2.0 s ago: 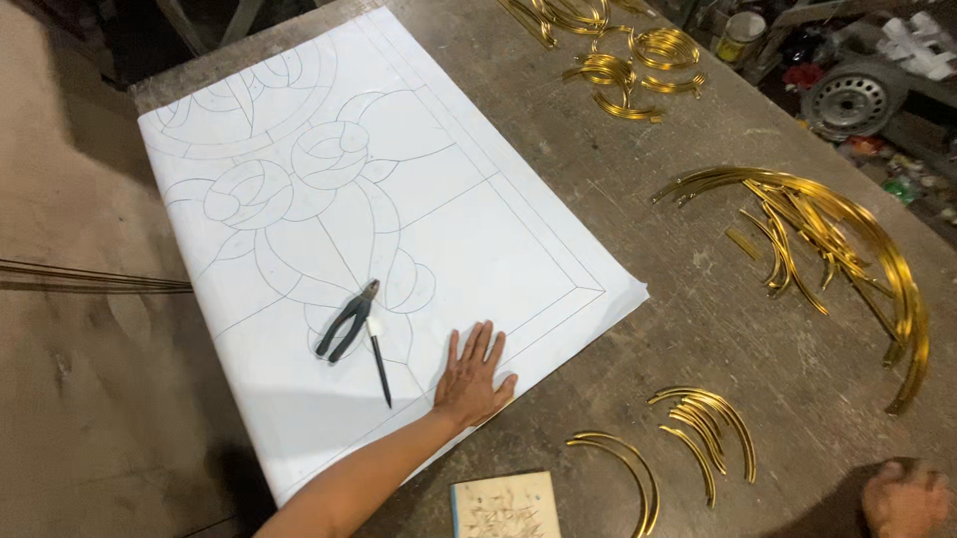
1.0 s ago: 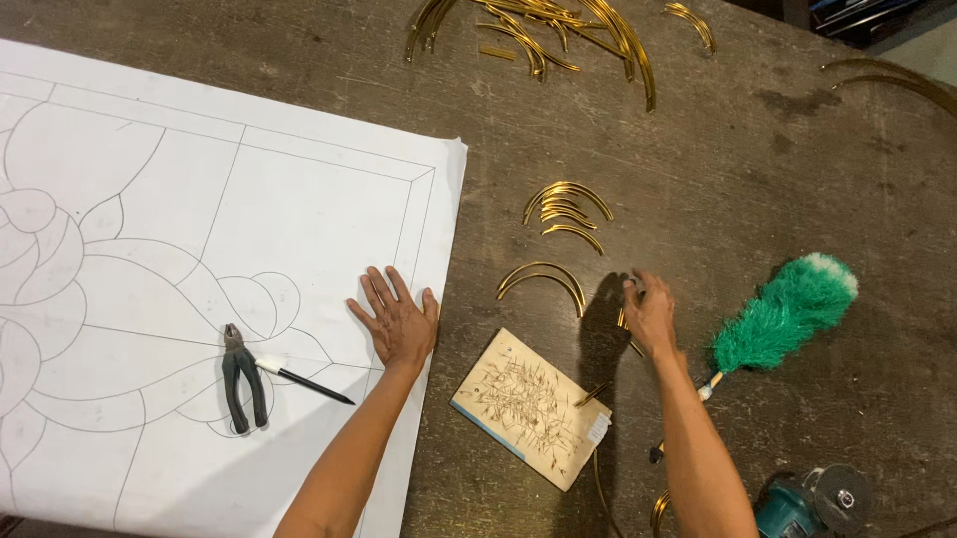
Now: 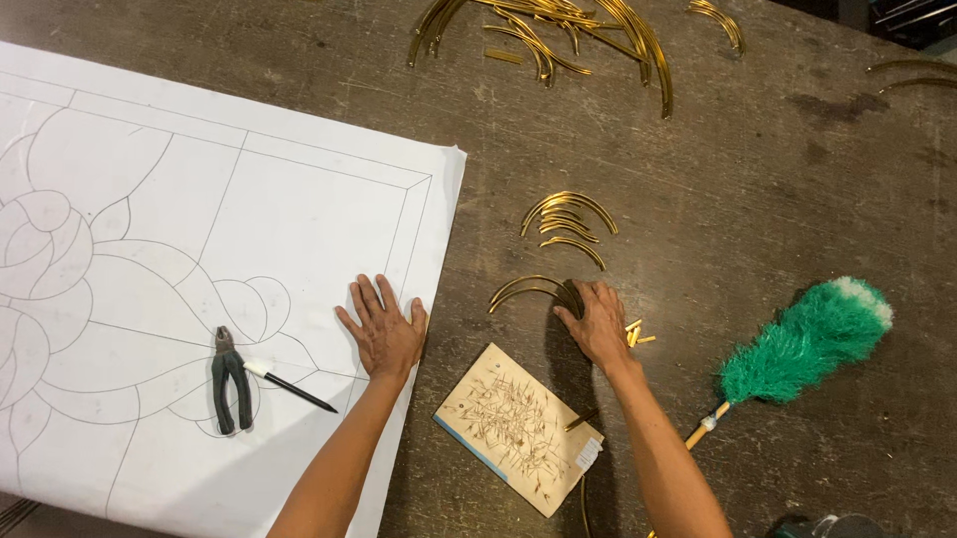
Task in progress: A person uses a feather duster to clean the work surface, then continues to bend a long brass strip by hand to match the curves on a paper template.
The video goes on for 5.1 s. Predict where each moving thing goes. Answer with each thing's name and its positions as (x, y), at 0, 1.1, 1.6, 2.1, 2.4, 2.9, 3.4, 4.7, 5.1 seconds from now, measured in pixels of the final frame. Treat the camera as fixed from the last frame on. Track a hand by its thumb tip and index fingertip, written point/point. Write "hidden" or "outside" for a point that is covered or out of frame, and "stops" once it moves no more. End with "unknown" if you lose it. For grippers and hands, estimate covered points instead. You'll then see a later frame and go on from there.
pair of curved brass strips: (538, 284) (559, 237) (549, 232) (555, 227) (555, 227) (574, 225) (581, 229) (586, 232) (591, 235)
bunch of small brass arcs: (567, 215) (564, 212) (554, 209) (554, 210) (558, 211) (580, 210) (586, 214) (602, 217) (606, 218)
right hand: (557, 312)/(572, 284) (580, 245)/(579, 235) (578, 227)/(575, 198) (581, 224)/(568, 192) (583, 223)/(571, 193) (604, 226)/(598, 200) (611, 232)/(610, 203) (622, 256)/(617, 245) (635, 270)/(623, 259)

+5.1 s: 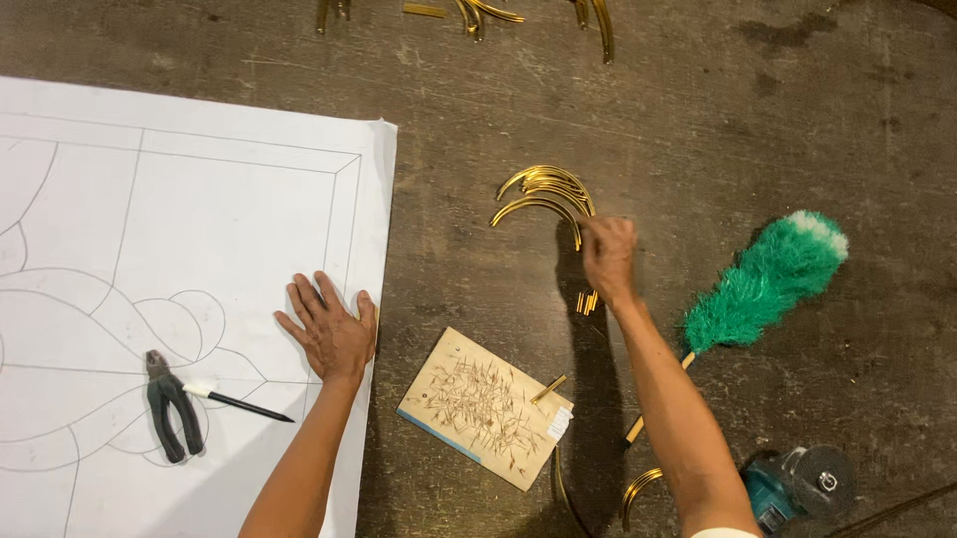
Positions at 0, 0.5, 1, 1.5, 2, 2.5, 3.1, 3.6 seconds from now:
short curved brass piece: (640, 481) (640, 481) (640, 481) (640, 481) (630, 444) (505, 344) stops
right hand: (588, 233)/(574, 223) (582, 250)/(587, 242) (589, 254)/(603, 244) (678, 480)/(665, 450) (657, 453)/(663, 458) (540, 344)/(538, 332) (547, 232)/(564, 192) (558, 199)/(566, 182)

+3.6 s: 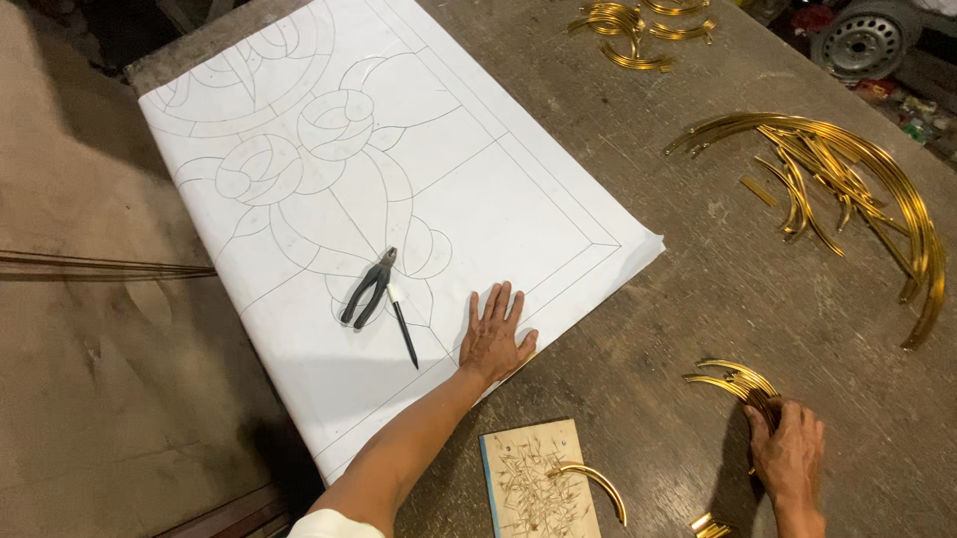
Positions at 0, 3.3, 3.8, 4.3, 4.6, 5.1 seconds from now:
pair of curved brass strips: (731, 386) outside outside outside outside hidden
bunch of small brass arcs: (749, 380) outside outside outside outside hidden
right hand: (752, 410)/(773, 404) outside outside outside (895, 469)/(919, 472) outside

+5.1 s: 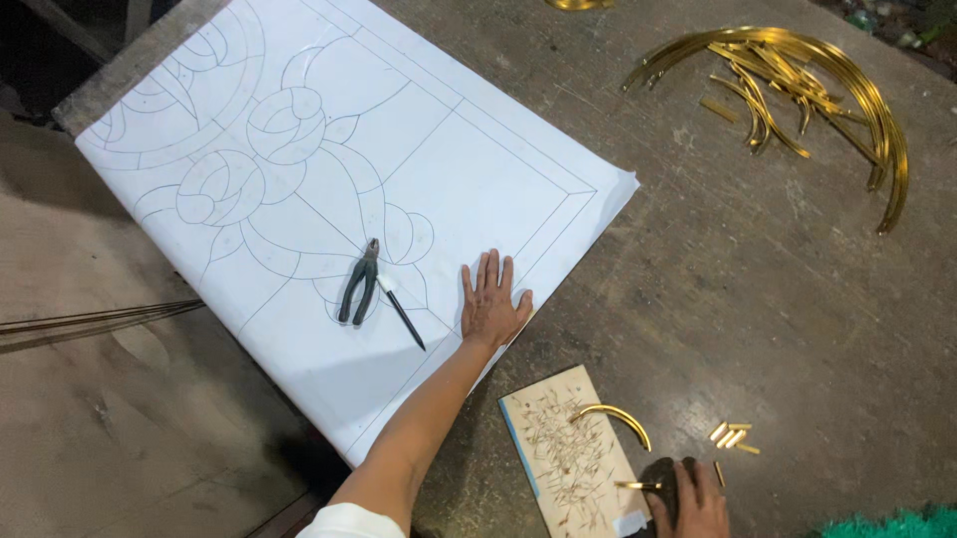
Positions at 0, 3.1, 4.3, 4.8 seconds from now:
right hand: (650, 497)/(678, 462) (659, 487)/(666, 475) (333, 387)/(337, 368) (260, 405)/(267, 391)

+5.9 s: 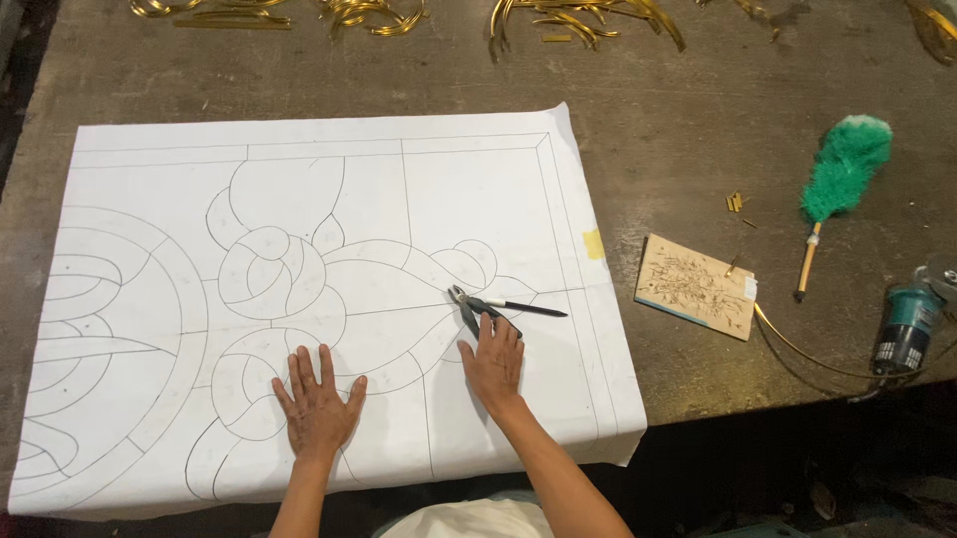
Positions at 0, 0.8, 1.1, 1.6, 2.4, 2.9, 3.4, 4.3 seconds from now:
black-handled pliers: (476, 311) (599, 301) (663, 313) (630, 336) stops
black pen with white cap: (528, 308) (528, 308) (528, 308) (513, 305) (590, 402) (510, 397) (500, 393) (504, 386)
large white paper template: (336, 306) (336, 306) (336, 306) (336, 306) (336, 306) (336, 306) (348, 305) (360, 303)
right hand: (462, 343)/(485, 316) (592, 318)/(612, 311) (662, 326)/(684, 316) (522, 313)/(527, 293) (593, 396)/(607, 401) (508, 406)/(508, 389) stops

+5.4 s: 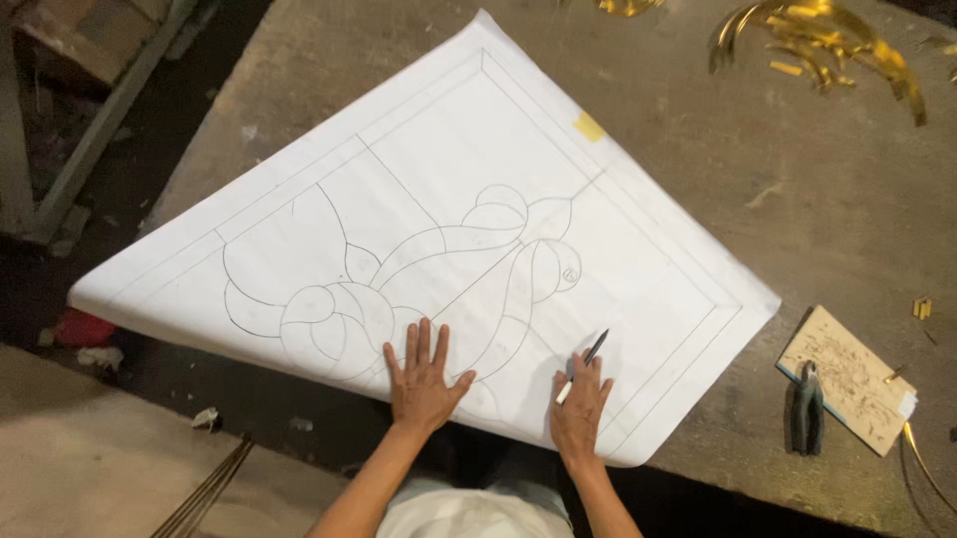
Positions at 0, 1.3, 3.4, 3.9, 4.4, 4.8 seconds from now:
black pen with white cap: (583, 366) (670, 263) stops
large white paper template: (434, 291) (520, 276) (519, 285) stops
long brass strip: (930, 478) hidden (853, 446) (631, 408) (539, 330) (491, 307)
left hand: (475, 372)/(445, 328) (615, 342)/(573, 286) (700, 441)/(690, 388) (560, 406)/(563, 391) (420, 336)/(415, 336) (379, 330)/(372, 328)
right hand: (558, 376)/(574, 356) (663, 310)/(670, 271) (918, 531)/(892, 481) (638, 434)/(646, 447) (625, 422)/(620, 401) (574, 407)/(565, 378)

